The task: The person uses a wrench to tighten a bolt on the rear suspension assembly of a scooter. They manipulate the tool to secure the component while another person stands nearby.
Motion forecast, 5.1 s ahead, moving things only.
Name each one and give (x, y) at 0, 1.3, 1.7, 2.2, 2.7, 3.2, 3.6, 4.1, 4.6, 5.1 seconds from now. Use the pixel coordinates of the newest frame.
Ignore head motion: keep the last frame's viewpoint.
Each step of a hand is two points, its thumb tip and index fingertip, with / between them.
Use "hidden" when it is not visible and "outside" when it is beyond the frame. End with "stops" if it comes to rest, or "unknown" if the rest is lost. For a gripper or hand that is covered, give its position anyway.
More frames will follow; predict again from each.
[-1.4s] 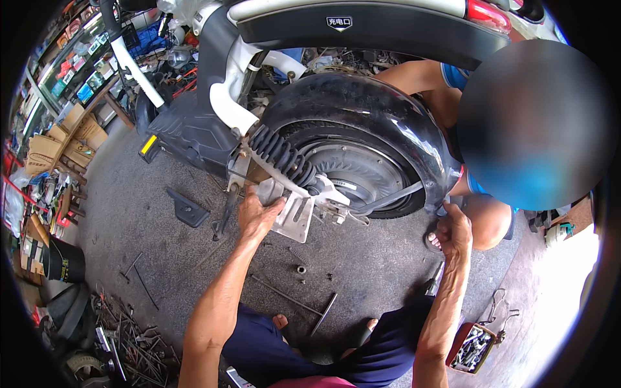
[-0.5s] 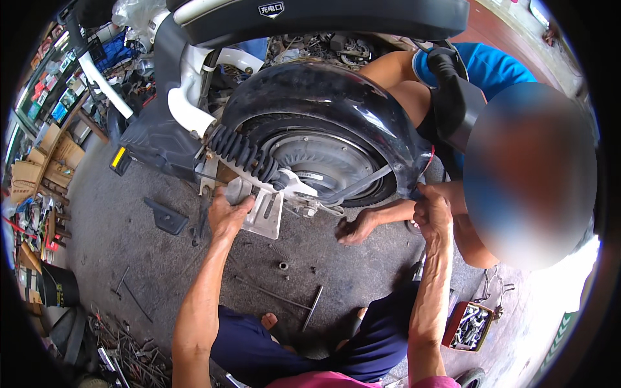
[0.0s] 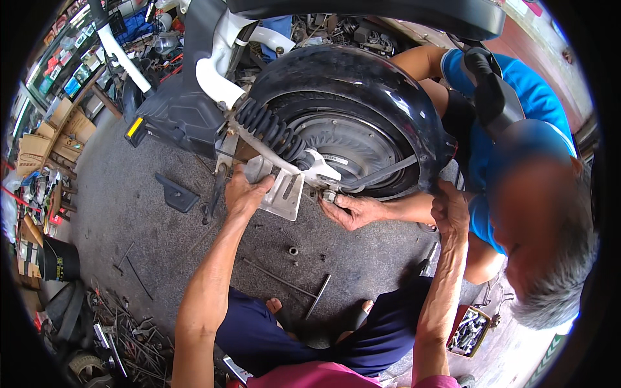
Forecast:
small dark bolt with washer: hidden hidden hidden hidden (320, 260) (315, 255) (325, 241) (311, 228) (316, 219) (309, 194)
small dark bolt: hidden hidden hidden hidden hidden hidden hidden hidden (295, 232) (290, 212)
left hand: (270, 179)/(251, 165) (277, 171)/(260, 163) (274, 174)/(260, 169) (245, 203)/(244, 203) (311, 257)/(319, 255) (309, 249)/(319, 251) (314, 237)/(324, 239) (302, 223)/(313, 225) (308, 219)/(318, 215) (307, 199)/(311, 188)
right hand: (442, 180)/(440, 184) (379, 248)/(378, 248) (327, 263)/(332, 253) (325, 274)/(328, 269) (318, 265)/(320, 254) (316, 262)/(312, 249) (324, 251)/(324, 236) (392, 202)/(398, 195) (404, 176)/(399, 173) (401, 173)/(394, 178)

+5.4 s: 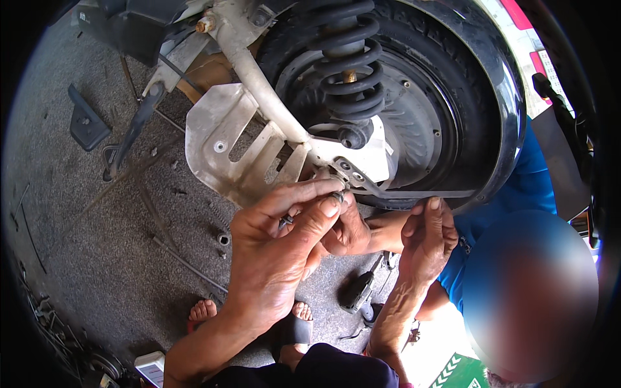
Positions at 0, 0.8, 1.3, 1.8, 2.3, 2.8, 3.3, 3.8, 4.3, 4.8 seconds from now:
small dark bolt with washer: (338, 197) (342, 175) (345, 171) (342, 171) hidden hidden hidden (345, 196) (337, 187) hidden
flat metal fender stay: (412, 194) (414, 193) (415, 195) (413, 193) (410, 197) (410, 197) (410, 197) (410, 197) (414, 204) (413, 207)
left hand: (336, 206)/(334, 184) (340, 183)/(343, 172) (336, 174)/(344, 170) (329, 172)/(340, 171) (329, 171)/(337, 167) (312, 222)/(325, 210) (314, 226)/(335, 198) (338, 212)/(343, 197) (333, 210)/(332, 184) (338, 210)/(339, 180)
right hand: (439, 201)/(425, 203) (387, 201)/(407, 181) (383, 197)/(400, 185) (360, 204)/(373, 190) (336, 211)/(345, 198) (324, 238)/(333, 224) (355, 210)/(366, 209) (346, 218)/(365, 201) (332, 201)/(348, 192) (335, 197)/(349, 190)

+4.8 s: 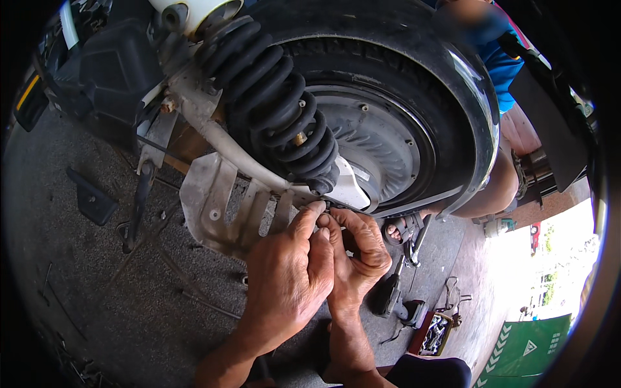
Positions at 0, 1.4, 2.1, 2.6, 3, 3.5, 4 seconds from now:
left hand: (325, 235)/(321, 207) (325, 215)/(320, 215) (317, 205)/(319, 214) (324, 208)/(317, 211) (329, 209)/(319, 211) (332, 210)/(321, 211) (326, 214)/(317, 212)
right hand: (324, 222)/(334, 213) (355, 236)/(356, 225) (382, 207)/(368, 220) stops

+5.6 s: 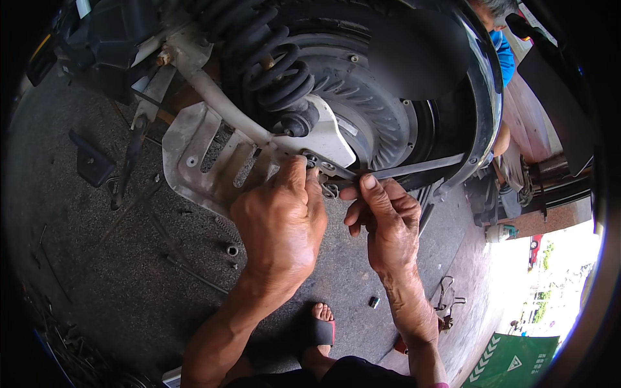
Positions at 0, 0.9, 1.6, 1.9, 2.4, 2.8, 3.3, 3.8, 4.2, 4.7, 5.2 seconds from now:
left hand: (316, 175)/(308, 176) (311, 175)/(304, 179) (308, 175)/(303, 181) (311, 173)/(307, 178) (310, 177)/(307, 168) (309, 184)/(307, 172) (296, 162)/(287, 160) (294, 160)/(287, 154) (293, 156)/(282, 145) (291, 166)/(281, 144) (294, 157)/(282, 150)

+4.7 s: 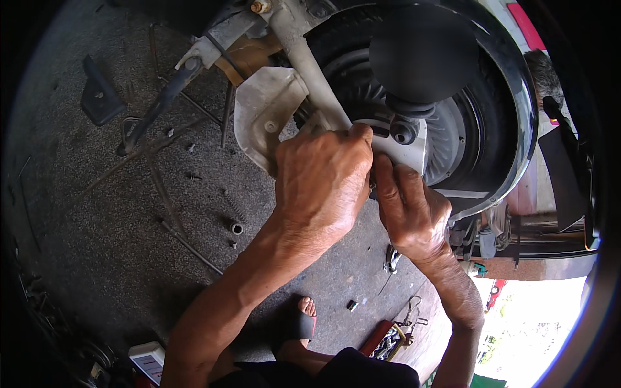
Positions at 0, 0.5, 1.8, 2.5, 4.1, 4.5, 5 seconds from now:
left hand: (358, 162)/(357, 139) (364, 155)/(357, 145) (368, 158)/(362, 148) (317, 254)/(313, 253) (366, 167)/(358, 168) (376, 160)/(358, 172) (372, 157)/(360, 165)
right hand: (390, 185)/(387, 155) (387, 183)/(386, 156) (393, 184)/(390, 152) (389, 181)/(391, 163) (375, 180)/(391, 171) (365, 181)/(379, 176) (428, 194)/(418, 186)

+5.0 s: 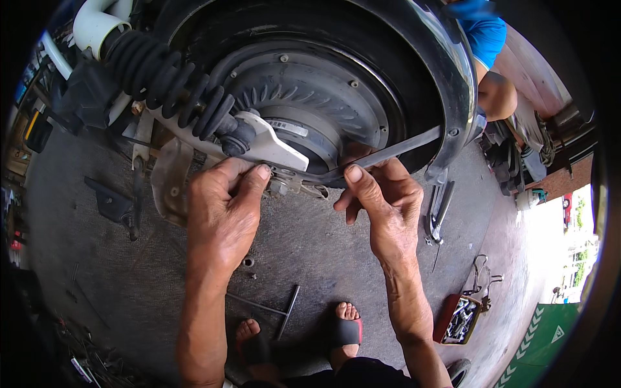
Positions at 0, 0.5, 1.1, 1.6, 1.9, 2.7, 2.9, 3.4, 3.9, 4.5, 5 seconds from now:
flat metal fender stay: (369, 160) (368, 161) (367, 161) (368, 160) (369, 160) (366, 160) (370, 160) (366, 163) (366, 163) (351, 169) (361, 158)
left hand: (263, 169)/(264, 180) (265, 171)/(262, 175) (266, 173)/(261, 182) (270, 179)/(266, 171) (274, 181)/(264, 166) (271, 183)/(263, 184) (268, 176)/(261, 181) (265, 181)/(263, 181) (258, 275)/(272, 267) (333, 177)/(351, 207) (334, 164)/(337, 186)
right hand: (349, 172)/(348, 164) (343, 169)/(345, 179) (342, 168)/(343, 177) (342, 169)/(344, 178) (345, 167)/(348, 178) (344, 166)/(346, 178) (346, 167)/(349, 180) (347, 179)/(350, 186) (282, 290)/(263, 272) (365, 178)/(360, 160) (354, 168)/(337, 154)

